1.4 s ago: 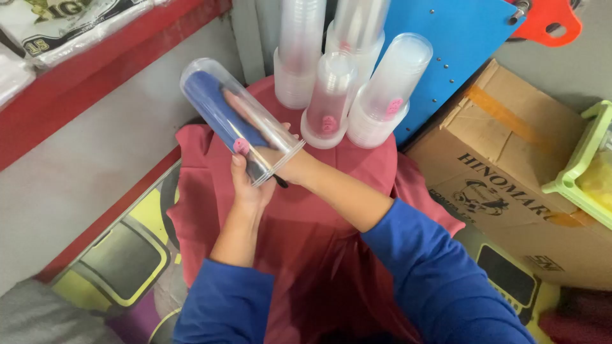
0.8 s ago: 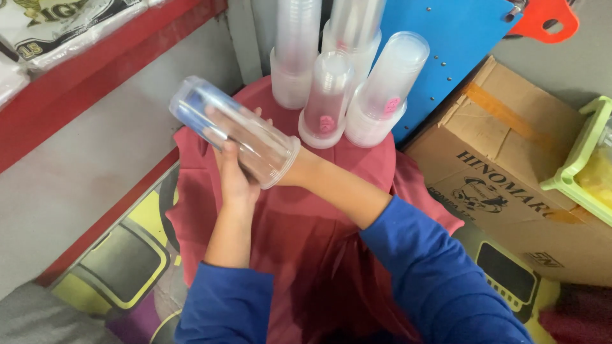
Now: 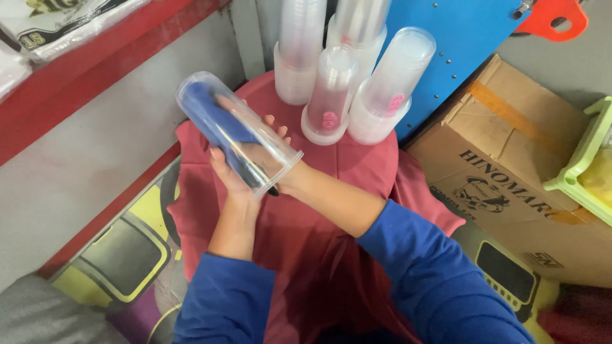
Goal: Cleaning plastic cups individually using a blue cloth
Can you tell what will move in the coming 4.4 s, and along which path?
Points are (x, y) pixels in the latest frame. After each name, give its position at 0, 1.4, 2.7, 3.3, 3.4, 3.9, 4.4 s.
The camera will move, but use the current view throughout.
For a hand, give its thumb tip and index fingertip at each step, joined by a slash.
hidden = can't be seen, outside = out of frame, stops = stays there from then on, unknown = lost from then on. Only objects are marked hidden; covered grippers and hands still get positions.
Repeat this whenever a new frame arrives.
clear plastic cup with pink sticker: (237, 132) (253, 115) (252, 117) (248, 124) (249, 124) (230, 120) (231, 114)
blue cloth with black trim: (220, 124) (230, 104) (229, 106) (228, 110) (229, 111) (222, 126) (222, 119)
left hand: (213, 152)/(245, 108) (232, 127)/(234, 110) (233, 124)/(243, 118) (260, 135)/(240, 111) (258, 134)/(239, 110) (203, 138)/(243, 107) (230, 119)/(221, 106)
right hand: (229, 161)/(222, 110) (250, 120)/(264, 101) (248, 122)/(258, 108) (236, 132)/(243, 120) (235, 131)/(242, 120) (226, 136)/(232, 127) (226, 133)/(229, 125)

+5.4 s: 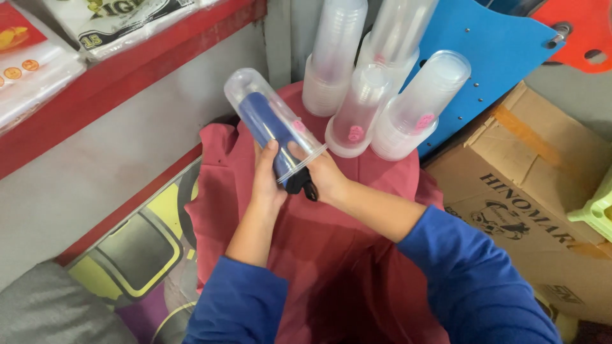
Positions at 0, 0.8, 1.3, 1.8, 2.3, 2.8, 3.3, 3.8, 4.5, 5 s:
clear plastic cup with pink sticker: (273, 124) (261, 137) (260, 146) (220, 136) (254, 129) (275, 137) (273, 137) (277, 137) (274, 141) (273, 141)
blue cloth with black trim: (274, 139) (294, 177) (312, 179) (313, 165) (303, 160) (322, 161) (311, 160) (312, 159) (318, 157) (312, 164)
left hand: (276, 130)/(261, 116) (299, 157)/(232, 132) (303, 161)/(244, 138) (248, 137)/(196, 140) (282, 140)/(240, 122) (276, 141)/(259, 122) (279, 143)/(267, 127) (265, 136)/(266, 126) (274, 159)/(268, 117) (264, 141)/(263, 119)
right hand: (287, 146)/(285, 125) (307, 179)/(298, 153) (318, 149)/(301, 146) (322, 174)/(318, 129) (307, 182)/(300, 150) (308, 167)/(320, 138) (315, 176)/(309, 158) (311, 169)/(310, 143) (306, 177)/(315, 130) (317, 184)/(303, 166)

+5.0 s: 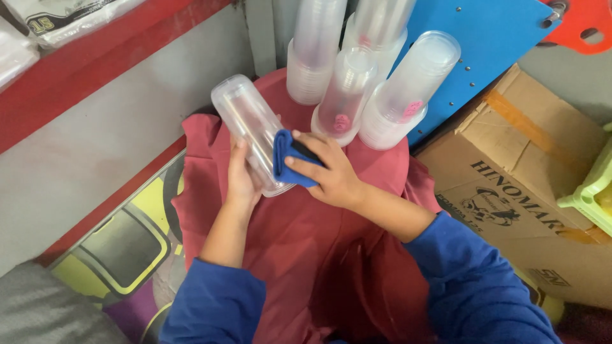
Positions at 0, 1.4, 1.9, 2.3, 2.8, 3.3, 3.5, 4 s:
blue cloth with black trim: (294, 159) (291, 158) (301, 152) (288, 172) (296, 153) (287, 170) (285, 173) (296, 151)
left hand: (244, 134)/(243, 110) (256, 137)/(250, 116) (229, 148)/(260, 113) (244, 139)/(245, 117) (246, 139)/(243, 114) (244, 138)/(253, 123) (250, 140)/(255, 116) (238, 136)/(251, 129)
right hand: (299, 180)/(284, 161) (293, 177)/(281, 153) (294, 175)/(300, 132) (296, 184)/(277, 178) (292, 181)/(292, 134) (292, 186)/(277, 169) (296, 181)/(273, 179) (294, 180)/(291, 130)

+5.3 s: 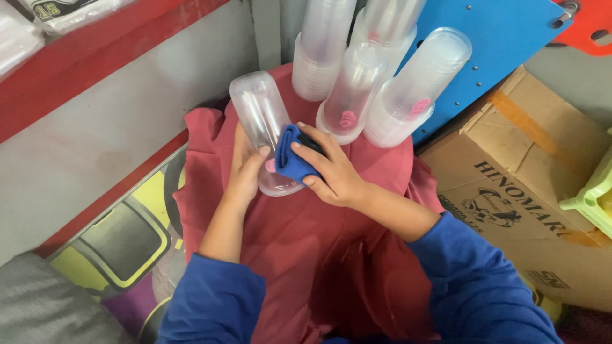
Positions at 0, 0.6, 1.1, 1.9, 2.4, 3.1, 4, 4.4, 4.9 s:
clear plastic cup with pink sticker: (266, 132) (290, 148) (302, 151) (313, 158) (306, 154) (312, 158) (312, 156) (301, 149) (299, 146)
blue cloth with black trim: (296, 156) (319, 143) (332, 144) (344, 142) (337, 146) (345, 141) (345, 140) (331, 144) (330, 141)
left hand: (269, 145)/(247, 109) (290, 173)/(276, 120) (298, 156)/(285, 120) (320, 179)/(297, 128) (306, 168)/(290, 126) (315, 174)/(294, 130) (322, 173)/(295, 131) (310, 167)/(282, 129) (304, 159)/(280, 127)
right hand: (309, 181)/(290, 144) (327, 156)/(325, 117) (346, 136)/(343, 102) (360, 148)/(358, 110) (343, 155)/(352, 119) (353, 150)/(364, 112) (344, 150)/(361, 110) (322, 154)/(343, 118) (327, 147)/(344, 111)

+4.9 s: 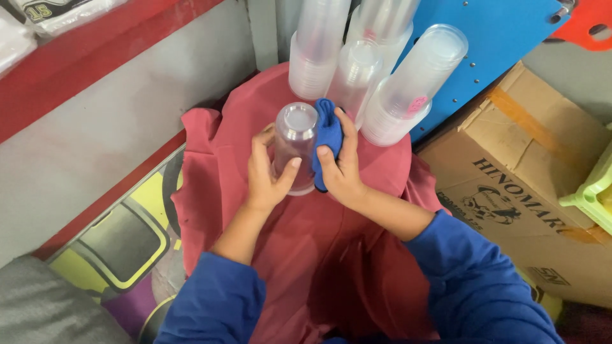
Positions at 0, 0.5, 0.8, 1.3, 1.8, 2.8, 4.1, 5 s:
left hand: (300, 159)/(276, 127) (315, 164)/(275, 132) (286, 167)/(270, 115) (293, 159)/(285, 128) (298, 162)/(282, 122) (298, 159)/(269, 124) (305, 162)/(272, 119) (279, 151)/(271, 112)
right hand: (323, 146)/(340, 110) (322, 148)/(341, 109) (315, 152)/(329, 115) (328, 159)/(346, 119) (315, 155)/(328, 120) (318, 162)/(333, 123) (315, 150)/(326, 114) (320, 151)/(330, 116)

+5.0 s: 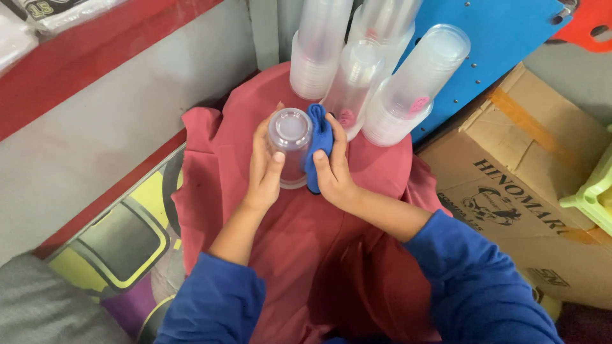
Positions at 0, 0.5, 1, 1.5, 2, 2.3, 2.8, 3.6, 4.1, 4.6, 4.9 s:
left hand: (280, 151)/(272, 113) (308, 161)/(261, 112) (296, 157)/(276, 124) (274, 147)/(267, 110) (279, 157)/(265, 111) (277, 147)/(270, 113) (289, 158)/(272, 112) (295, 157)/(268, 120) (292, 152)/(265, 115) (260, 148)/(275, 114) (278, 155)/(281, 126)
right hand: (320, 152)/(331, 117) (320, 158)/(333, 121) (322, 157)/(335, 119) (313, 158)/(323, 124) (319, 162)/(329, 128) (320, 155)/(328, 122) (317, 165)/(333, 131) (311, 169)/(329, 135) (324, 150)/(331, 115) (318, 159)/(329, 127) (324, 153)/(332, 116)

